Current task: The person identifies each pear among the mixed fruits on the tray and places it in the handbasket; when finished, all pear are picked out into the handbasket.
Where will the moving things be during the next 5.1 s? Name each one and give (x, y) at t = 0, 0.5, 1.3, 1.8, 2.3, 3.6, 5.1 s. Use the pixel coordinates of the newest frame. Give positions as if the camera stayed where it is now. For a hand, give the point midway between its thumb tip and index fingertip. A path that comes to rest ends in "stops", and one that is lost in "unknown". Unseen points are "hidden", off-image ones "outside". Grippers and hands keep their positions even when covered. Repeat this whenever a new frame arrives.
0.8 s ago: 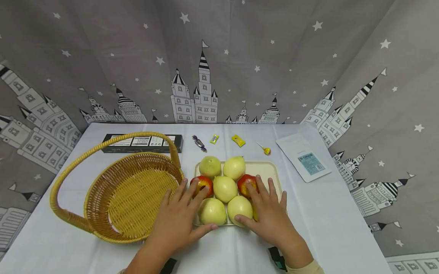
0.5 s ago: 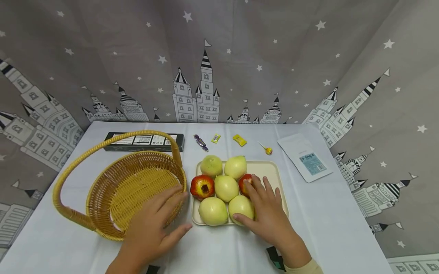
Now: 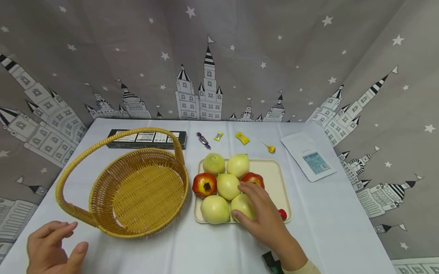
pale yellow pear: (242, 206) (242, 209) (242, 209) (217, 192) (130, 172) (120, 187) (121, 187)
left hand: (77, 226) (106, 207) (112, 203) stops
right hand: (226, 199) (225, 206) (228, 207) (201, 190) (114, 171) (109, 185) (250, 193)

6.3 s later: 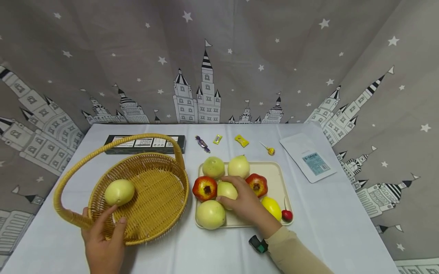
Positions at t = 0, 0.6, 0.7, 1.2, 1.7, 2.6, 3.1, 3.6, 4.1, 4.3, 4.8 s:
pale yellow pear: (227, 192) (190, 183) (176, 186) (126, 167) (130, 174) (144, 176) stops
red pomegranate: (256, 185) (256, 185) (256, 185) (256, 185) (256, 185) (256, 185) (256, 185) (256, 185) (271, 184) stops
right hand: (212, 187) (172, 179) (157, 182) (108, 163) (112, 168) (122, 188) (204, 161) (226, 161) (227, 165) (228, 164) (227, 159)

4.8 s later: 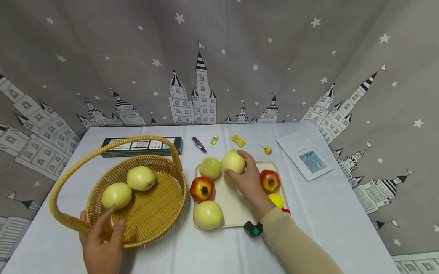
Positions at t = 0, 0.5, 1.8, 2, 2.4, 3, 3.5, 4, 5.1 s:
pale yellow pear: (233, 163) (215, 149) (132, 204) (134, 207) (137, 206) (146, 206) stops
greenish yellow pear: (211, 168) (211, 168) (211, 168) (211, 168) (211, 168) (211, 168) (210, 167) (212, 167) (140, 178)
right hand: (224, 159) (205, 146) (118, 205) (121, 209) (123, 205) (192, 155) (199, 163) (200, 163) (128, 172)

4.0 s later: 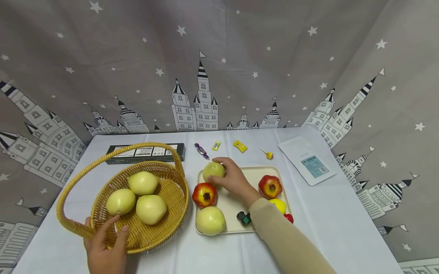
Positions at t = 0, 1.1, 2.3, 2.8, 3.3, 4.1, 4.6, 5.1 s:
greenish yellow pear: (214, 172) (144, 183) (160, 194) (162, 191) (165, 186) stops
pale yellow pear: (211, 221) (211, 221) (211, 221) (211, 221) (211, 221) (213, 221) (176, 200) (127, 184)
right hand: (202, 168) (131, 177) (142, 183) (131, 182) (193, 207) (200, 218) (166, 199) (118, 184)

